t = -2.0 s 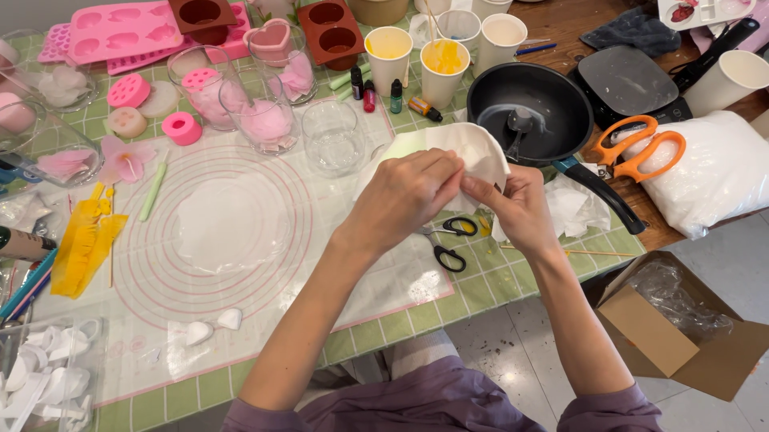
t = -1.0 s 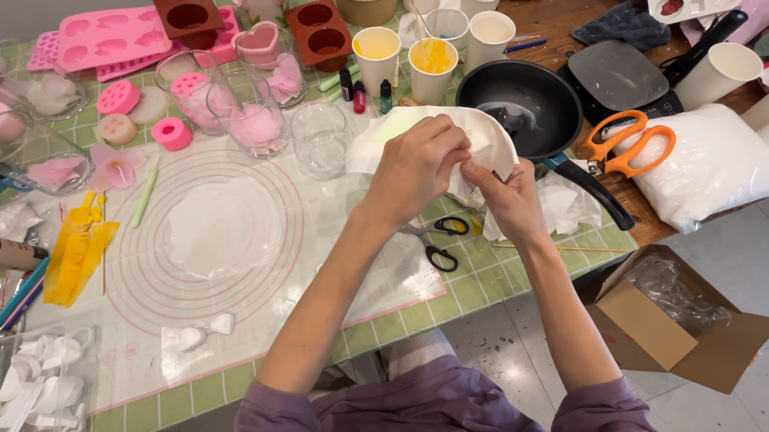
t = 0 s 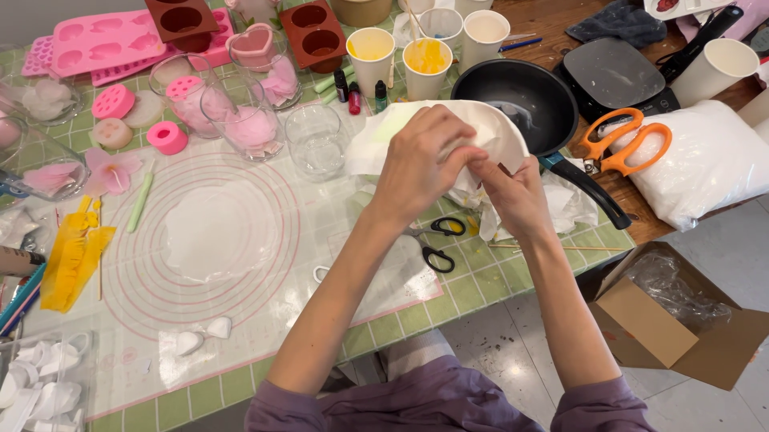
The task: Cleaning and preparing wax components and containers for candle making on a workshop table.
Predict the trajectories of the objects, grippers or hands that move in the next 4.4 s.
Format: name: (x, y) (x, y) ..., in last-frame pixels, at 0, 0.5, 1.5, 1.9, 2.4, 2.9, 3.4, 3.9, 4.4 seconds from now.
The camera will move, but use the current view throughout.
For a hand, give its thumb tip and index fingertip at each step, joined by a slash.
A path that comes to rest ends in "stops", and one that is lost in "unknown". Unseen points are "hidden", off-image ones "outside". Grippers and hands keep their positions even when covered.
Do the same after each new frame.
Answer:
torn white paper cup sheet with pale green wax patch: (447, 139) (442, 144) (449, 140) (453, 136) (455, 139) (461, 153) (470, 144) (471, 159) (482, 153)
left hand: (472, 144)/(466, 137) (464, 140)/(457, 140) (446, 130)/(447, 128) (464, 156)/(470, 147) (410, 129)/(415, 126) (382, 119)/(390, 116) (444, 153)/(426, 133) (398, 131)/(400, 126) (417, 122)/(415, 116)
right hand: (476, 161)/(472, 144) (468, 167)/(465, 157) (478, 165)/(463, 149) (489, 146)/(473, 136) (485, 144)/(482, 123) (484, 151)/(480, 134) (492, 144)/(488, 125) (482, 153)/(478, 134) (490, 149)/(485, 131)

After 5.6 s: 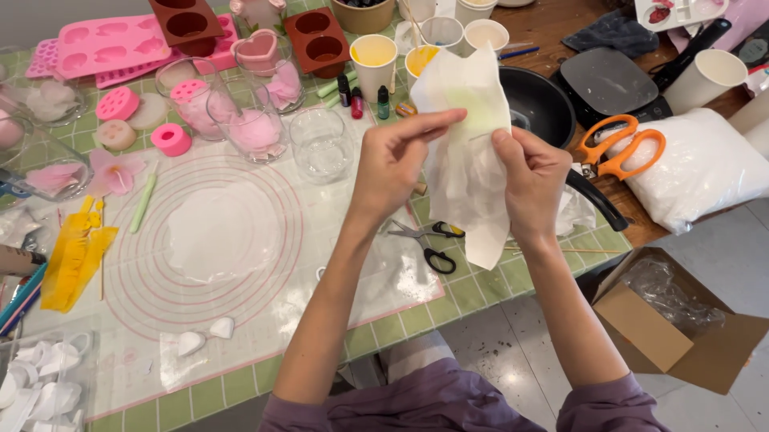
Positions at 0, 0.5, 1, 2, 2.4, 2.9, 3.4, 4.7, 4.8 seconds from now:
torn white paper cup sheet with pale green wax patch: (471, 150) (469, 145) (460, 144) (485, 106) (493, 104) (490, 100) (486, 107) (466, 149) (464, 147)
left hand: (436, 138)/(459, 111) (488, 114)/(476, 113) (472, 117)/(464, 116) (476, 124)/(473, 119) (470, 107)/(469, 102) (473, 113)/(465, 128) (410, 111)/(417, 121) (450, 153)/(449, 150) (445, 152)/(446, 151)
right hand: (499, 134)/(485, 128) (491, 130)/(480, 115) (484, 133)/(476, 121) (498, 130)/(485, 124) (513, 122)/(488, 129) (495, 125)/(485, 123) (511, 119)/(499, 107) (461, 161)/(460, 151) (457, 163)/(456, 152)

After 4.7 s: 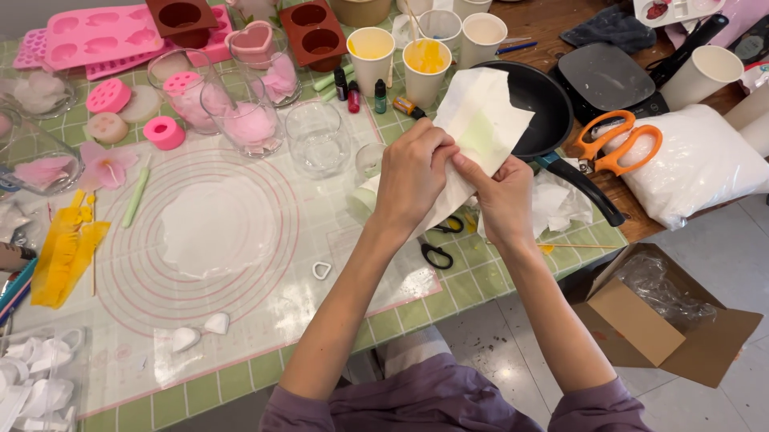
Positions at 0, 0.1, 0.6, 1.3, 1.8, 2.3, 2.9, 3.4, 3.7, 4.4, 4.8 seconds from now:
torn white paper cup sheet with pale green wax patch: (466, 144) (465, 142) (456, 157) (466, 141) (454, 141) (451, 144) (450, 149) (463, 156) (454, 183) (461, 218) (467, 219)
left hand: (450, 148)/(449, 146) (445, 147)/(446, 146) (439, 145)/(436, 148) (450, 147)/(443, 150) (434, 140)/(439, 138) (432, 130)/(428, 102) (430, 129)/(417, 98) (429, 127)/(434, 118) (460, 157)/(458, 133) (446, 163)/(438, 155) (452, 156)/(442, 149)
right hand: (462, 156)/(460, 146) (457, 158)/(456, 147) (456, 162)/(455, 150) (469, 141)/(464, 133) (462, 144)/(453, 141) (464, 144)/(456, 140) (469, 142)/(463, 132) (481, 148)/(473, 135) (471, 160)/(459, 155) (461, 194)/(452, 180) (459, 177)/(452, 174)

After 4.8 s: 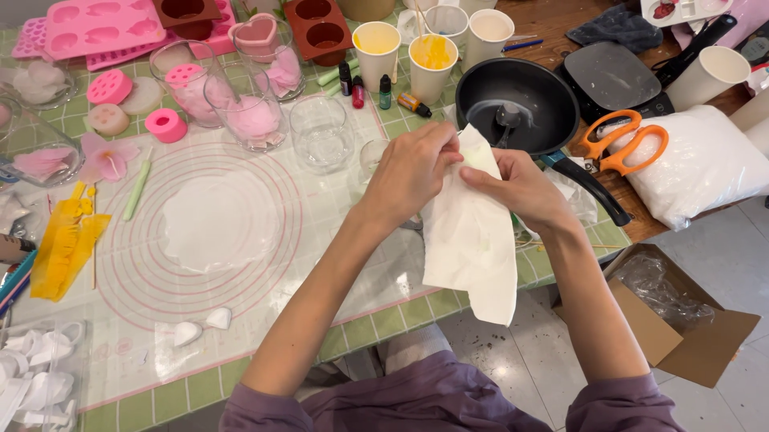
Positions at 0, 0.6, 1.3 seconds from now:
torn white paper cup sheet with pale green wax patch: (470, 218) (471, 202) (468, 199)
left hand: (456, 154)/(446, 148) (453, 160)/(442, 150) (433, 135)/(430, 145)

